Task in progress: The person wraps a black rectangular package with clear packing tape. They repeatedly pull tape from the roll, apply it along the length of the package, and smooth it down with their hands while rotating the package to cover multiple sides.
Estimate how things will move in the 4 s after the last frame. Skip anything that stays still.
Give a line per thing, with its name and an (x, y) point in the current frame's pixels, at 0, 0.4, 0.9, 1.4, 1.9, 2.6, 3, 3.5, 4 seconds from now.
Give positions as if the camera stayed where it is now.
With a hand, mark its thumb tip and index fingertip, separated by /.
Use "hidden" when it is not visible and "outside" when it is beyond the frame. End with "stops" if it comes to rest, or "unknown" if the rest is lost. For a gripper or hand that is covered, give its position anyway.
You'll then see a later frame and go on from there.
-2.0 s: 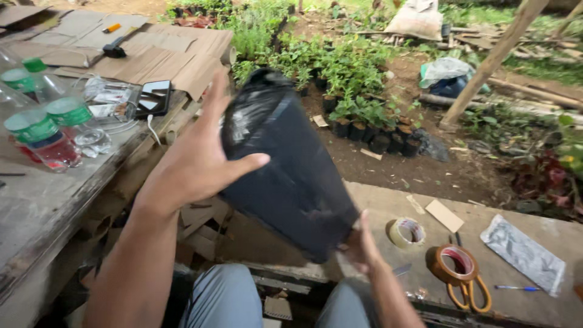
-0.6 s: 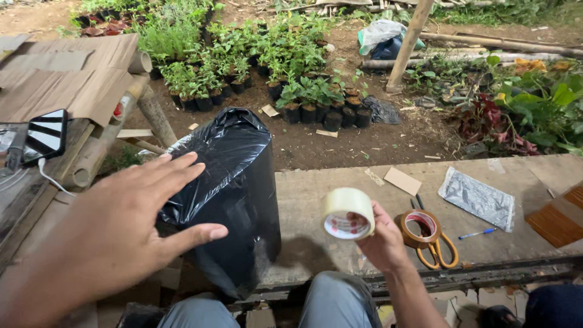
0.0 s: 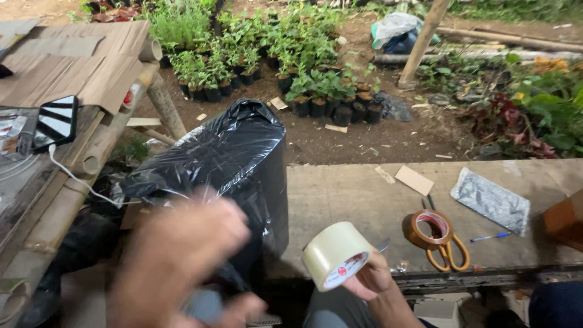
clear packing tape roll: (337, 256) (308, 279) (293, 286) (283, 291) (281, 303) (281, 310) (283, 310) (283, 310) (300, 277)
left hand: (263, 292)/(237, 216) (298, 312)/(285, 247) (291, 322)/(282, 257) (294, 321)/(283, 261) outside/(283, 257) outside/(281, 265) outside/(283, 265) outside/(283, 263) (298, 309)/(291, 267)
right hand: (360, 247)/(338, 231) (343, 285)/(327, 272) (316, 317)/(304, 277) (313, 323)/(309, 283) outside/(300, 301) outside/(308, 307) outside/(311, 307) outside/(313, 307) (314, 316)/(316, 280)

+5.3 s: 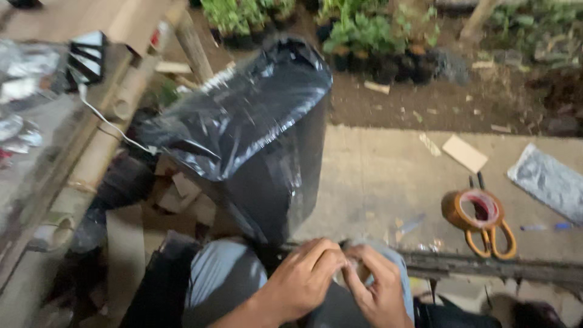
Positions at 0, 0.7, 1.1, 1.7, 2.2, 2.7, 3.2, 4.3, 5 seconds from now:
black plastic-wrapped package: (251, 137) (251, 137) (251, 137) (251, 137) (251, 137) (254, 166) (268, 164) (223, 174) (273, 195)
clear packing tape roll: (351, 271) (350, 159) (366, 67) (355, 75) (365, 95) (365, 106) (366, 160) (174, 118) (209, 152)
left hand: (338, 268)/(339, 255) (309, 114)/(311, 104) outside/(252, 4) (279, 36)/(272, 52) (277, 48)/(248, 51) (305, 141)/(294, 35) (305, 142)/(301, 47) (157, 170)/(138, 78) (209, 183)/(190, 151)
right hand: (347, 261)/(350, 252) (351, 197)/(362, 168) (377, 43)/(364, 43) (391, 30)/(368, 44) (421, 57)/(387, 84) (430, 59)/(395, 86) (404, 150)/(391, 155) (323, 164)/(314, 175) (326, 147)/(347, 131)

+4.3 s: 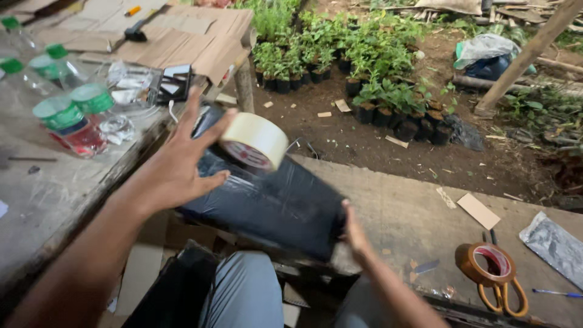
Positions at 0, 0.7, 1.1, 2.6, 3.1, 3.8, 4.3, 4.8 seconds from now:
black plastic-wrapped package: (264, 196) (295, 220) (297, 218) (288, 229) (291, 224) (291, 227) (295, 221) (290, 219)
clear packing tape roll: (252, 143) (250, 177) (252, 179) (301, 184) (395, 202) (390, 217) (386, 218) (385, 220)
left hand: (229, 181)/(236, 112) (245, 204)/(233, 174) (247, 204)/(232, 172) (234, 175)/(234, 178) (231, 171)/(230, 175) (230, 173)/(226, 177) (289, 186)/(260, 166) (379, 232)/(373, 187)
right hand: (347, 201)/(335, 212) (355, 185)/(374, 175) (339, 193)/(348, 178) (293, 191)/(303, 180) (392, 189)/(400, 202) (394, 204)/(396, 214) (391, 207)/(392, 214) (389, 205)/(388, 209)

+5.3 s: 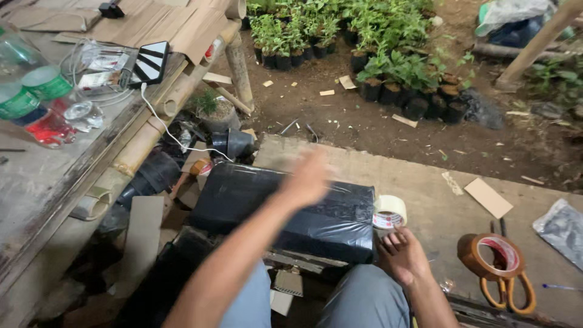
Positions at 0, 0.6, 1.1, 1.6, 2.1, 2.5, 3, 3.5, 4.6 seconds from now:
black plastic-wrapped package: (284, 214) (295, 212) (273, 190) (331, 210) (332, 243) (217, 308) (249, 210) (251, 201) (246, 219)
clear packing tape roll: (389, 212) (403, 212) (385, 160) (506, 150) (481, 184) (386, 189) (339, 94) (360, 98) (341, 165)
left hand: (328, 170)/(325, 148) (237, 165)/(221, 177) (210, 166)/(208, 179) (253, 175)/(261, 173) (282, 175)/(278, 164) (302, 252)/(307, 140) (304, 134)/(311, 96) (285, 116)/(297, 92) (313, 156)/(292, 88)
right hand: (401, 223)/(397, 227) (394, 216)/(376, 224) (380, 180)/(377, 174) (489, 183)/(519, 154) (486, 211)/(522, 182) (397, 201)/(419, 163) (342, 133)/(371, 94) (395, 54)/(387, 88) (364, 134)/(351, 141)

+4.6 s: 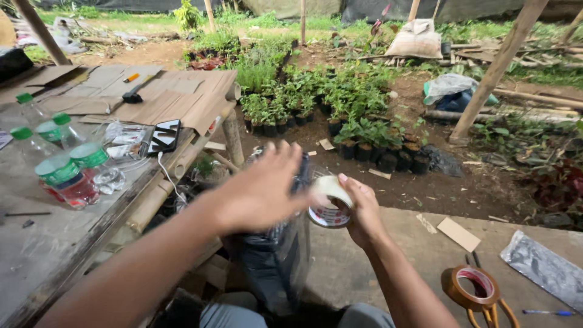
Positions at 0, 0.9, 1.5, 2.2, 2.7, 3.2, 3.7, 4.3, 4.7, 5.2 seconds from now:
black plastic-wrapped package: (271, 232) (251, 220) (236, 226) (262, 246) (303, 249) (330, 231) (335, 242) (298, 253) (285, 265) (290, 266)
clear packing tape roll: (330, 201) (306, 196) (279, 200) (241, 198) hidden hidden hidden (249, 211) (230, 222) (233, 226)
left hand: (309, 192)/(288, 144) (263, 204)/(303, 157) (237, 226)/(274, 169) (225, 235)/(222, 182) (330, 259)/(334, 211) outside/(492, 298) (396, 309)/(406, 264) (249, 241)/(243, 214) (208, 222)/(211, 214) (220, 215)/(222, 216)
right hand: (344, 175)/(335, 181) (319, 171)/(309, 184) (339, 204)/(317, 201) (343, 260)/(343, 260) (350, 246)/(359, 244) (327, 242)/(343, 218) (311, 246)/(329, 217) (253, 226)/(264, 210) (238, 234)/(246, 217) (238, 237)/(243, 222)

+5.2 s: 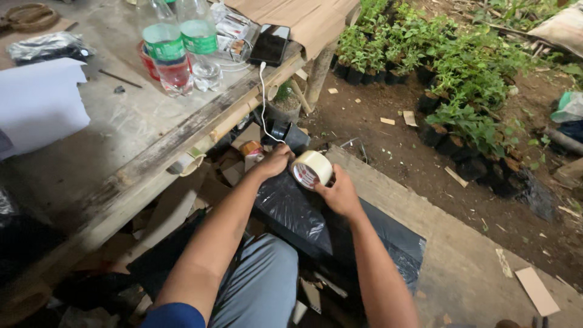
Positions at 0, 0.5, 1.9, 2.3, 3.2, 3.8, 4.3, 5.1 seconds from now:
black plastic-wrapped package: (332, 228) (322, 224) (318, 224) (330, 226) (334, 223) (342, 211) stops
clear packing tape roll: (312, 170) (327, 177) (430, 263) (425, 264) (428, 283) (453, 271) (454, 275) (457, 273)
small cutter blade: (462, 319) (462, 319) (462, 319) (462, 319) (462, 319) (462, 319) (462, 319) (484, 256)
left hand: (290, 152)/(291, 153) (288, 154)/(289, 156) (289, 153)/(284, 153) (297, 157)/(292, 141) (418, 273)/(425, 245) (468, 283)/(439, 254) (461, 280)/(440, 253) (462, 279)/(445, 256)
right hand: (313, 184)/(322, 172) (332, 192)/(339, 174) (439, 252)/(436, 264) (436, 252)/(431, 257) (428, 268)/(429, 274) (463, 284)/(475, 265) (461, 321)/(462, 311) (495, 268)/(493, 262)

